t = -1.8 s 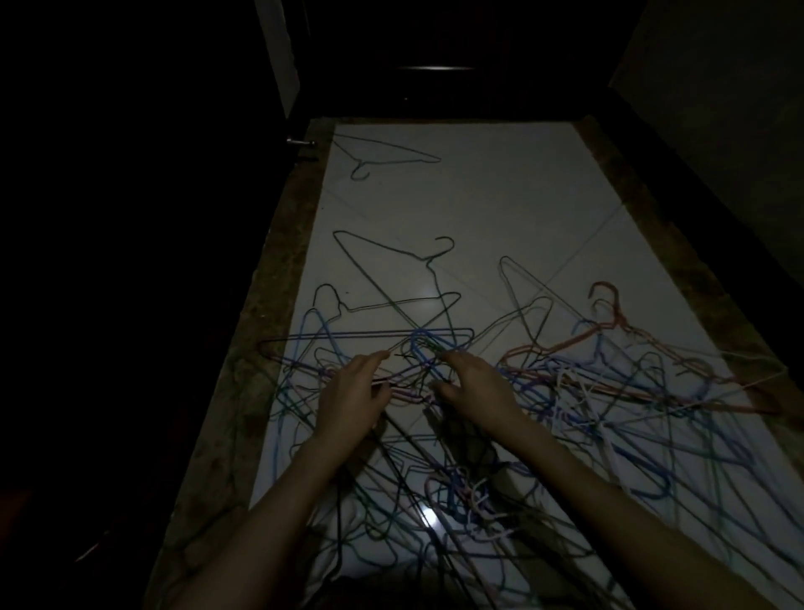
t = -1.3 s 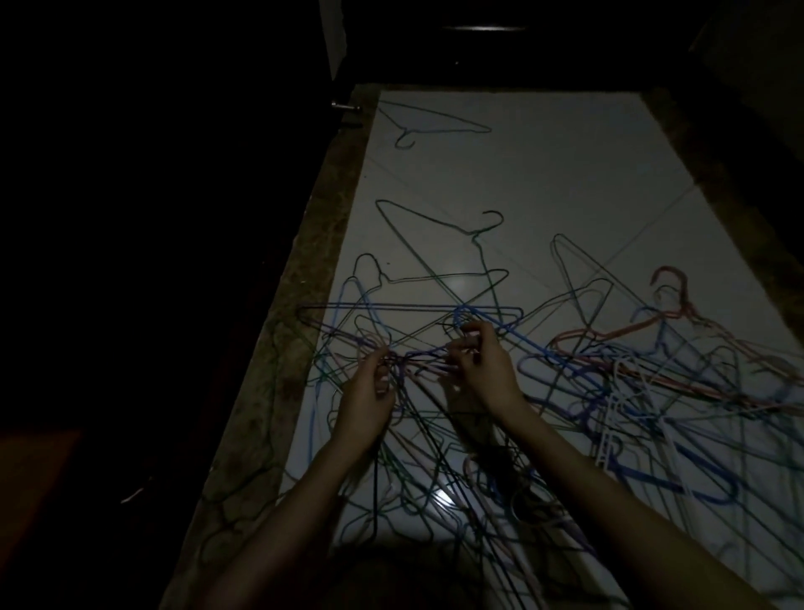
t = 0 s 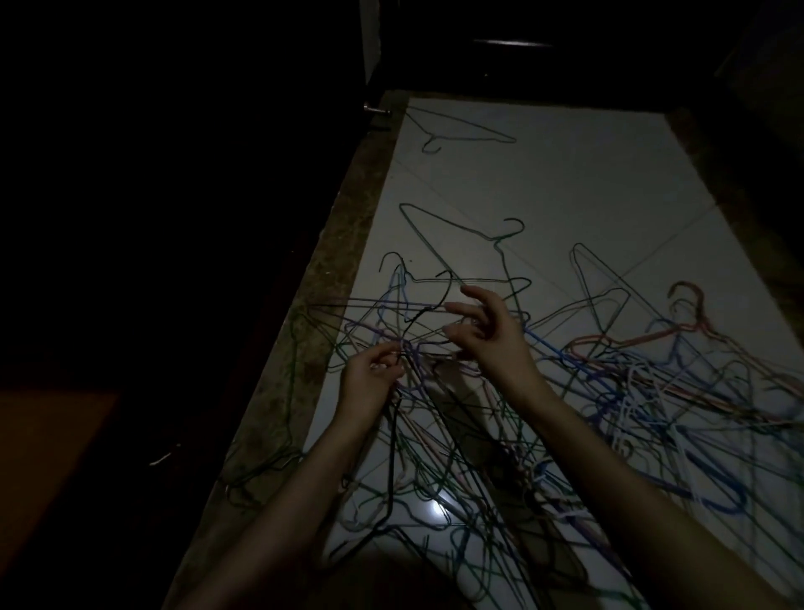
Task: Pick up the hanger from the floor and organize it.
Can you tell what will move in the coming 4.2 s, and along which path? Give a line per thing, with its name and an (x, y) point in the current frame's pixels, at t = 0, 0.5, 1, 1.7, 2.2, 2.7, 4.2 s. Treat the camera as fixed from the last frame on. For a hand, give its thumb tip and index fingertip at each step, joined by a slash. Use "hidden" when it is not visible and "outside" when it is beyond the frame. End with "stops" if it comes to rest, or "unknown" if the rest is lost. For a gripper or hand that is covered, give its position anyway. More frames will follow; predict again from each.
bunch of wire hangers: (387, 371) (389, 369) (373, 366) (317, 374) (244, 372) (293, 320) (302, 270)
purple hanger: (415, 323) (415, 332) (461, 320) (444, 323) (436, 324) (436, 324) (449, 343)
left hand: (396, 365)/(398, 343) (396, 364)/(398, 353) (379, 337)/(380, 318) (311, 347)/(319, 342) (236, 359)/(246, 353) (285, 329)/(290, 297) (284, 274)/(311, 254)
right hand: (447, 325)/(457, 289) (412, 392)/(415, 390) (484, 343)/(482, 345) (441, 383)/(440, 367) (325, 415)/(324, 389) (368, 362)/(362, 347) (458, 400)/(440, 383)

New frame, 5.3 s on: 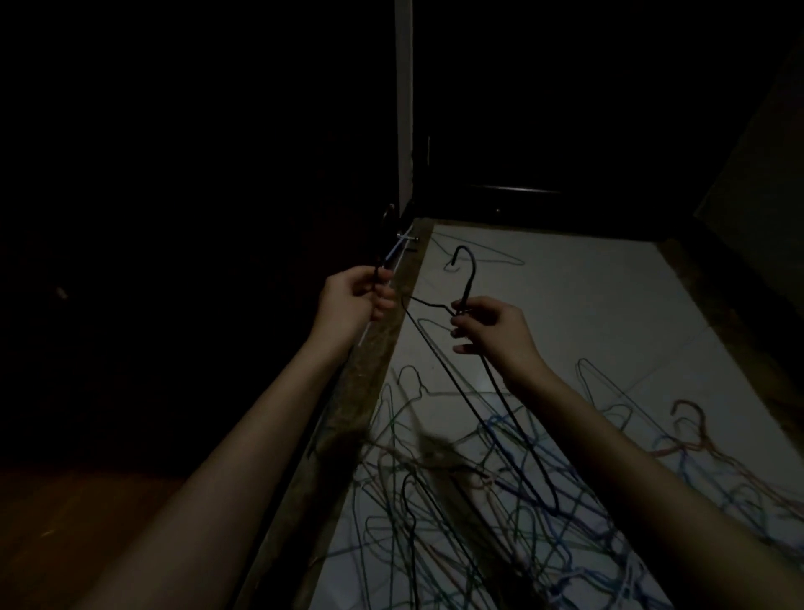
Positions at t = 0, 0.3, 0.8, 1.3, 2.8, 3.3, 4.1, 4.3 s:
bunch of wire hangers: (371, 308) (423, 327) (513, 349) (494, 371) (432, 368) (381, 353) (451, 402) (481, 413)
purple hanger: (484, 377) (458, 328) (531, 356) hidden hidden hidden hidden hidden
thin dark wire hanger: hidden hidden hidden hidden (492, 458) (449, 433) (488, 389) (496, 380)
left hand: (371, 294)/(389, 277) (426, 278)/(442, 261) (533, 324)/(539, 296) (504, 329)/(501, 314) (444, 328)/(451, 319) (385, 316)/(390, 308) (478, 359)/(481, 340) (512, 367)/(514, 347)
right hand: (457, 317)/(451, 307) (468, 275)/(468, 269) (536, 311)/(540, 297) (499, 386)/(503, 371) (511, 418)/(500, 407) (465, 398)/(456, 387) (513, 303)/(508, 294) (521, 304)/(516, 294)

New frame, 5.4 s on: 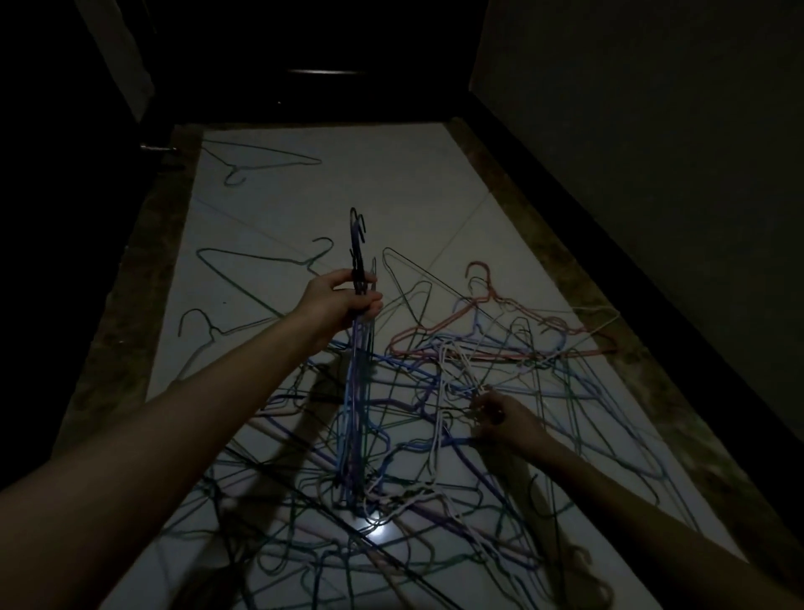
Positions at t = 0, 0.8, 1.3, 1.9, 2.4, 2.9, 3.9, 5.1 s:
bunch of wire hangers: (359, 365) (342, 360) (370, 368) (344, 385) (319, 389) (316, 362) (371, 368) (336, 386)
green wire hanger: (502, 421) (488, 369) (379, 368) hidden hidden hidden hidden hidden
white hanger: (446, 434) (446, 434) (446, 434) (455, 449) (483, 438) (464, 406) (383, 374) hidden
white hanger: hidden hidden hidden (483, 495) (483, 495) (483, 495) hidden (486, 465)
left hand: (373, 300)/(376, 284) (355, 295)/(360, 275) (389, 299)/(391, 271) (359, 319)/(365, 296) (332, 318)/(340, 296) (327, 290)/(337, 264) (391, 302)/(390, 269) (352, 321)/(364, 296)
right hand: (478, 429)/(474, 408) (466, 319)/(462, 304) (382, 297)/(385, 274) (444, 478)/(438, 462) (458, 448)/(452, 452) (467, 329)/(478, 326) (390, 273)/(389, 264) (456, 436)/(451, 425)

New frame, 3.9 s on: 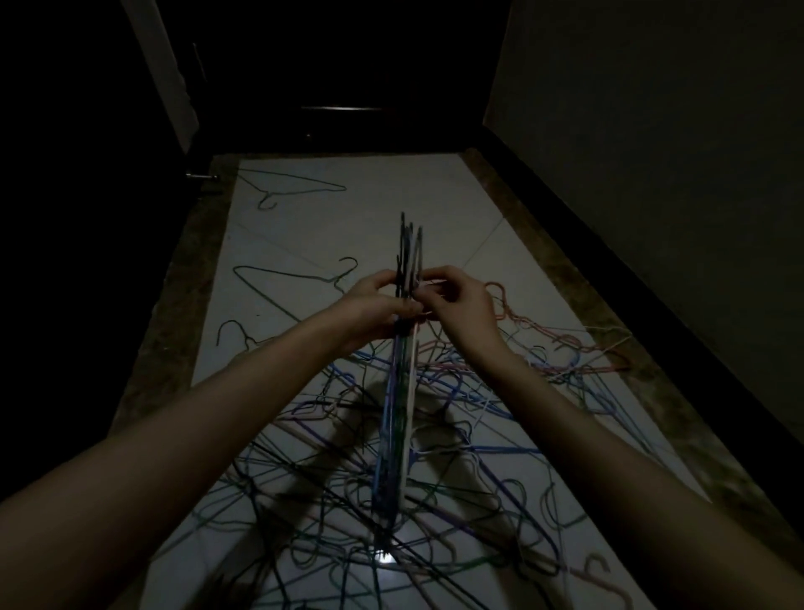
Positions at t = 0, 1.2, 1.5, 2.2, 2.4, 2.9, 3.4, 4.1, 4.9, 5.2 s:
bunch of wire hangers: (401, 371) (368, 387) (365, 383) (369, 368) (387, 372) (360, 388) (331, 389) (309, 378) (298, 365) (346, 382)
white hanger: hidden (504, 468) (487, 434) (457, 369) (428, 377) hidden hidden hidden hidden hidden
thick blue hanger: (446, 415) (446, 415) (446, 415) (446, 415) (446, 415) (446, 415) (433, 420) (439, 428) (425, 364) (398, 383)
left hand: (420, 312)/(419, 283) (383, 329)/(394, 307) (382, 329)/(393, 305) (378, 308)/(388, 284) (397, 318)/(406, 290) (384, 331)/(387, 307) (342, 327)/(345, 304) (320, 320)/(330, 294) (318, 305)/(323, 280) (368, 327)/(378, 297)
right hand: (419, 286)/(418, 278) (475, 442)/(470, 432) (498, 370)/(494, 361) (467, 297)/(468, 292) (427, 296)/(427, 289) (410, 356)/(407, 344) (424, 465)/(414, 440) (433, 451)/(417, 438) (439, 339)/(424, 334) (413, 311)/(398, 309)

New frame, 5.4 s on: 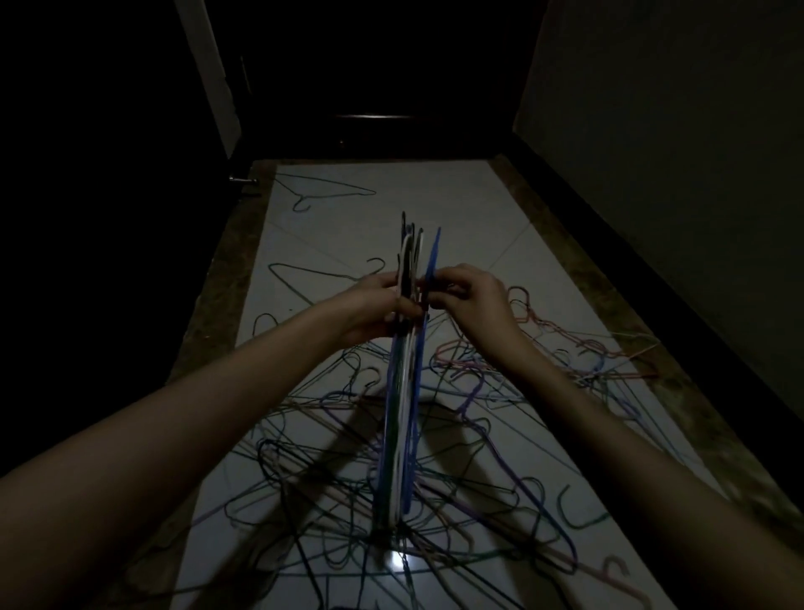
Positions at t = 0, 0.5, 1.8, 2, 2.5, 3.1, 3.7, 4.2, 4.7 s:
bunch of wire hangers: (402, 371) (409, 374) (386, 360) (380, 355) (372, 356) (364, 350) (366, 339) (353, 343) (360, 339)
thick purple hanger: (452, 459) (452, 459) (462, 453) (464, 452) (488, 446) (509, 389) (567, 365) (537, 407) (556, 358)
left hand: (419, 318)/(428, 287) (426, 317)/(433, 293) (410, 316)/(416, 297) (401, 313)/(410, 293) (395, 310)/(403, 289) (387, 302)/(391, 284) (390, 287)/(397, 267) (378, 288)/(386, 267) (383, 285)/(392, 265)
right hand: (429, 295)/(423, 280) (439, 306)/(441, 282) (467, 405)/(465, 393) (472, 406)/(469, 391) (494, 402)/(495, 382) (523, 345)/(524, 335) (601, 319)/(599, 309) (582, 366)/(562, 350) (603, 316)/(581, 298)

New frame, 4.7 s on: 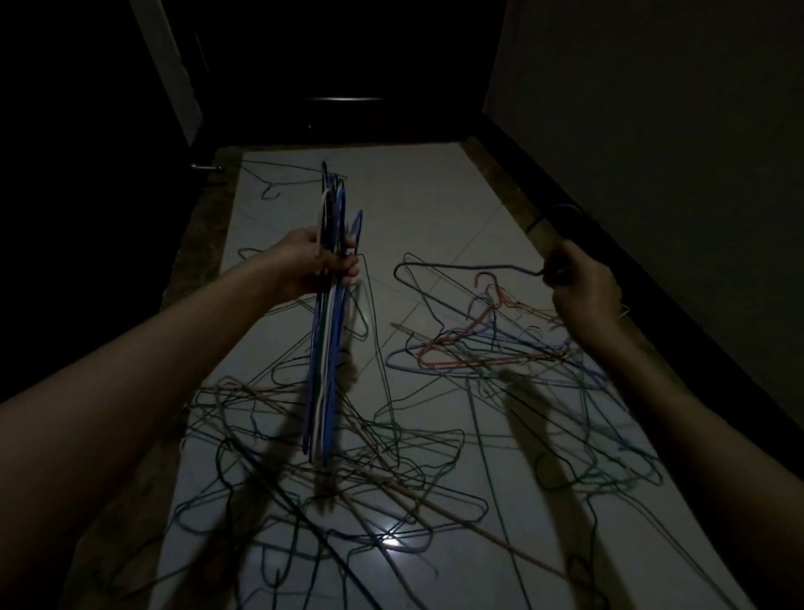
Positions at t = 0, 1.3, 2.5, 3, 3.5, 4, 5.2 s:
bunch of wire hangers: (329, 321) (370, 335) (432, 364) (466, 366) (438, 355) (419, 331) (383, 326)
thick purple hanger: (521, 330) (457, 316) (441, 365) (477, 368) (447, 357) (428, 333) (393, 327)
dark green wire hanger: hidden hidden (586, 478) (612, 503) (600, 452) (594, 368) (580, 350)
left hand: (350, 266)/(358, 245) (384, 277)/(391, 251) (452, 303)/(453, 286) (486, 309)/(491, 292) (456, 297)/(461, 279) (434, 267)/(438, 249) (394, 262)/(397, 243)
right hand: (568, 288)/(547, 272) (447, 250)/(428, 226) (552, 429)/(555, 417) (594, 482)/(587, 466) (607, 404)/(595, 395) (609, 299)/(591, 285) (585, 226)/(574, 216)

